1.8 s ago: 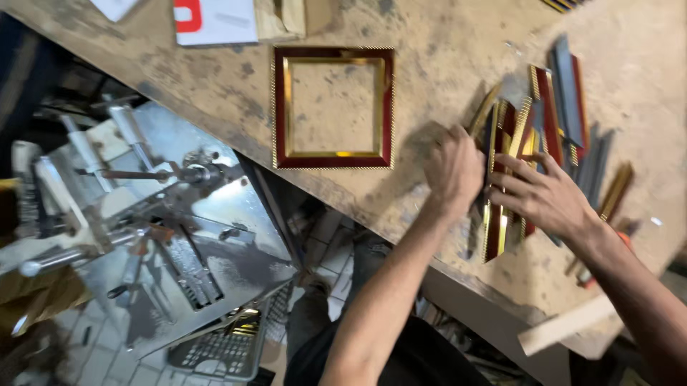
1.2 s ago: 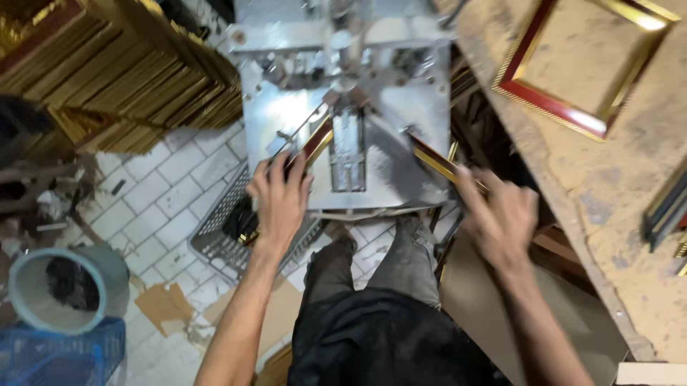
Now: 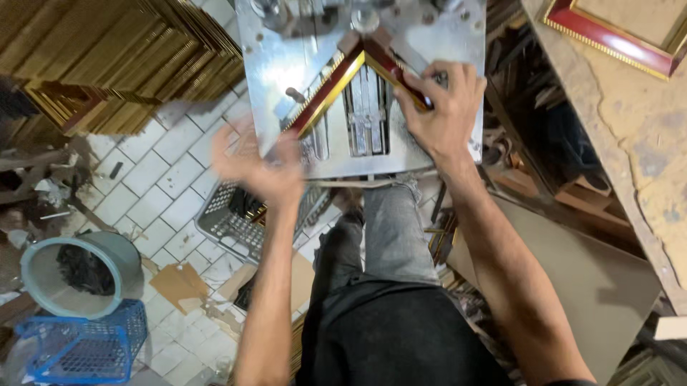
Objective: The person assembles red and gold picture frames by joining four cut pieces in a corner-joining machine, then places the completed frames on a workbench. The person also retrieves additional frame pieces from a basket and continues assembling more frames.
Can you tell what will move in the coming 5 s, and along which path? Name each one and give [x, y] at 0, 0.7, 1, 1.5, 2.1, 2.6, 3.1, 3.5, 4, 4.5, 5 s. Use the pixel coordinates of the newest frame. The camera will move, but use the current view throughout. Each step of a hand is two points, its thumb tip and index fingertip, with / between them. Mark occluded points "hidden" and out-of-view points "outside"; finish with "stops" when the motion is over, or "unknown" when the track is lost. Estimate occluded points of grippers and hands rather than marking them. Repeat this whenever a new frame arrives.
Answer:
red and gold frame piece: [325, 94] [325, 94] [325, 94] [325, 94] [325, 94] [325, 94] [346, 166] [345, 170] [345, 170] [329, 257] hidden
red and gold frame piece: [397, 73] [394, 87] [380, 96] [398, 103] [398, 103] [398, 103] [412, 170] [406, 168] [406, 168] [337, 169] hidden
red and gold frame piece: hidden hidden hidden hidden hidden [264, 214] [330, 130] [331, 110] [333, 106] [417, 117] hidden
red and gold frame piece: hidden hidden hidden hidden [603, 155] [412, 135] [416, 150] [387, 94] [383, 91] [422, 216] hidden
left hand: [281, 136]/[239, 128] [274, 152]/[298, 121] [284, 166]/[312, 135] [340, 227]/[333, 223] [610, 206]/[650, 184] [296, 223]/[266, 222] [322, 160]/[314, 142] [335, 136]/[322, 119] [345, 138]/[333, 117] [324, 194]/[314, 181] [339, 134]/[328, 120]
right hand: [393, 89]/[406, 75] [379, 92]/[396, 68] [374, 108]/[388, 88] outside [636, 192]/[627, 153] [463, 156]/[436, 126] [440, 174]/[438, 159] [403, 119]/[403, 104] [396, 117]/[402, 102] [435, 151]/[429, 128] [395, 113]/[396, 96]

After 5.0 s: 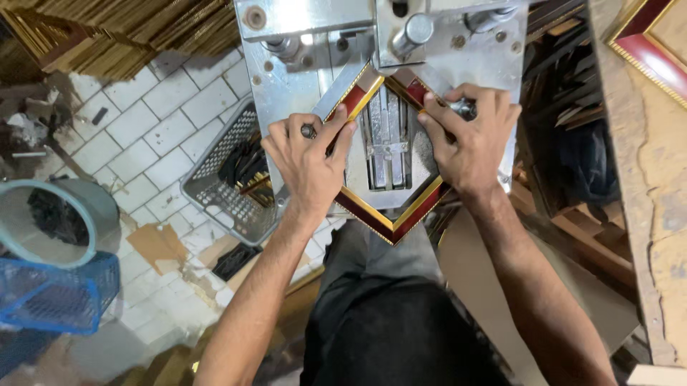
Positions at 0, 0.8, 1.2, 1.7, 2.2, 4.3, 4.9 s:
red and gold picture frame: [389, 155] [403, 201] [389, 153] [383, 151] [550, 142] outside outside
left hand: [356, 126]/[346, 109] [353, 206]/[322, 179] [346, 131]/[325, 117] [336, 133]/[324, 121] [495, 243]/[482, 222] [352, 121]/[340, 101] [352, 126]/[341, 107]
right hand: [419, 112]/[424, 94] [461, 165]/[480, 163] [446, 138]/[471, 163] [443, 145]/[466, 155] [591, 200]/[607, 188] [652, 218]/[656, 200] [441, 142]/[447, 121]

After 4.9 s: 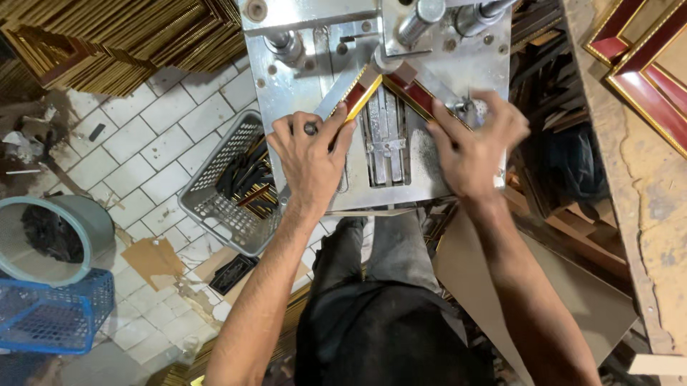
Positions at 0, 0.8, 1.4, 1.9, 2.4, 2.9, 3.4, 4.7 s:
red and gold frame piece: [356, 99] [332, 112] [336, 124] [336, 124] [336, 124] [346, 172] [344, 178] hidden
red and gold frame piece: [416, 96] [420, 112] [428, 116] [428, 116] [428, 116] [417, 165] [414, 173] hidden
red and gold frame piece: hidden hidden hidden hidden [338, 173] [352, 101] [356, 98] hidden
red and gold frame piece: hidden hidden hidden hidden [422, 137] [440, 130] [417, 96] hidden
left hand: [353, 128]/[343, 110] [320, 128]/[307, 117] outside outside [329, 193]/[323, 177] [341, 137]/[335, 117] [352, 126]/[346, 107] [351, 120]/[341, 103]
right hand: [440, 142]/[446, 121] [460, 143]/[457, 115] outside outside [469, 170]/[449, 140] [447, 165]/[453, 146] [424, 125]/[425, 103] [430, 129]/[430, 102]

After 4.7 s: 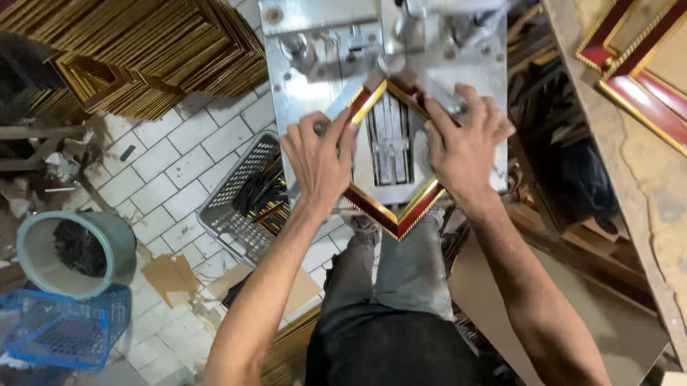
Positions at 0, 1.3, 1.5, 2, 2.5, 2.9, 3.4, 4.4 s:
red and gold picture frame: [392, 157] [393, 174] [391, 170] [388, 165] [481, 196] outside stops
red and gold frame piece: hidden hidden hidden hidden hidden hidden outside [354, 105]
red and gold frame piece: hidden hidden hidden hidden outside outside outside [429, 118]
left hand: [358, 130]/[348, 114] [349, 164]/[346, 145] [356, 147]/[348, 132] [354, 131]/[347, 117] [441, 244]/[419, 225] outside [675, 253]/[664, 218] [350, 133]/[345, 113]
right hand: [434, 137]/[431, 112] [435, 161]/[446, 149] [426, 142]/[440, 126] [423, 123]/[430, 106] [535, 252]/[557, 235] outside outside [448, 156]/[452, 135]

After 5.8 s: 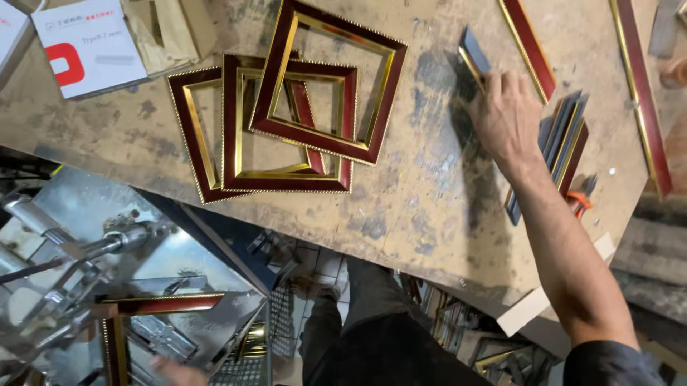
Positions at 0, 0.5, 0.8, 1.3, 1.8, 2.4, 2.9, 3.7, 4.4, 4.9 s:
red and gold frame piece: [114, 348] [114, 348] [114, 348] [114, 348] [114, 348] [114, 348] outside hidden hidden hidden
red and gold frame piece: [166, 305] [166, 305] [166, 305] [190, 313] [210, 320] [205, 323] [130, 334] hidden hidden hidden
red and gold frame piece: [474, 59] [321, 217] [224, 317] outside [139, 314] [122, 309] [180, 274] hidden hidden hidden
red and gold frame piece: hidden hidden hidden [146, 292] [195, 269] [151, 277] [250, 339] hidden hidden hidden
red and gold picture frame: hidden hidden hidden hidden hidden hidden hidden [198, 369] [171, 327] [167, 334]
left hand: [163, 344]/[142, 364] [353, 273]/[336, 244] [256, 345]/[260, 328] outside [158, 339]/[140, 333] [145, 326]/[123, 319] [168, 350]/[152, 349] [153, 328]/[121, 325] [154, 310]/[135, 306] [137, 308]/[121, 310]
right hand: [476, 100]/[491, 78] [414, 185]/[412, 165] [257, 343]/[235, 333] [196, 287]/[156, 287] [228, 282]/[215, 270] [176, 287]/[163, 279] [215, 285]/[197, 273] [208, 331]/[177, 326] [217, 270]/[227, 266] [202, 286]/[206, 272]

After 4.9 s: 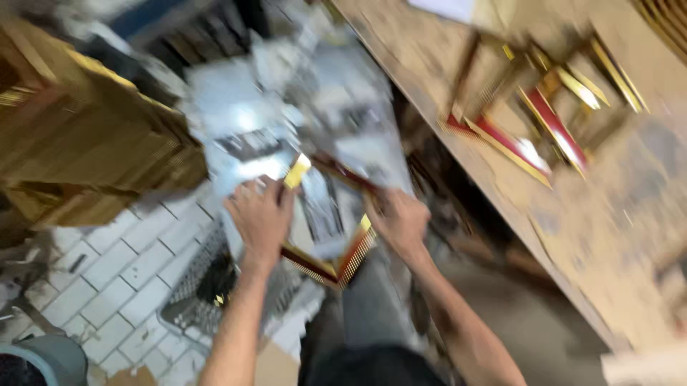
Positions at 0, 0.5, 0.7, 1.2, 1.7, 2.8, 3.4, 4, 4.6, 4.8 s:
red and gold picture frame: [325, 218] [454, 209] [567, 109] stops
red and gold frame piece: hidden hidden hidden outside [499, 214] [277, 179] [280, 176] [282, 192] [310, 193] [310, 193]
red and gold frame piece: hidden hidden hidden hidden hidden [339, 171] [332, 170] [337, 182] [354, 190] [354, 190]
red and gold frame piece: hidden hidden hidden hidden hidden hidden hidden outside outside [580, 239]
red and gold frame piece with gray back: hidden hidden hidden hidden hidden hidden hidden outside [631, 259] [606, 250]
left hand: [290, 188]/[277, 182] [361, 261]/[333, 263] [533, 247]/[522, 226] [558, 249]/[555, 220] [481, 246]/[469, 236] [290, 211]/[281, 198] [290, 199]/[279, 187] [267, 201]/[239, 190] [440, 254]/[432, 243] [538, 276]/[524, 262]
right hand: [368, 199]/[380, 189] [483, 242]/[486, 232] [586, 215]/[596, 200] [665, 258]/outside [495, 241]/[496, 216] [362, 199]/[361, 187] [345, 192]/[343, 177] [364, 185]/[373, 165] [644, 266]/[653, 267] [572, 254]/[562, 253]

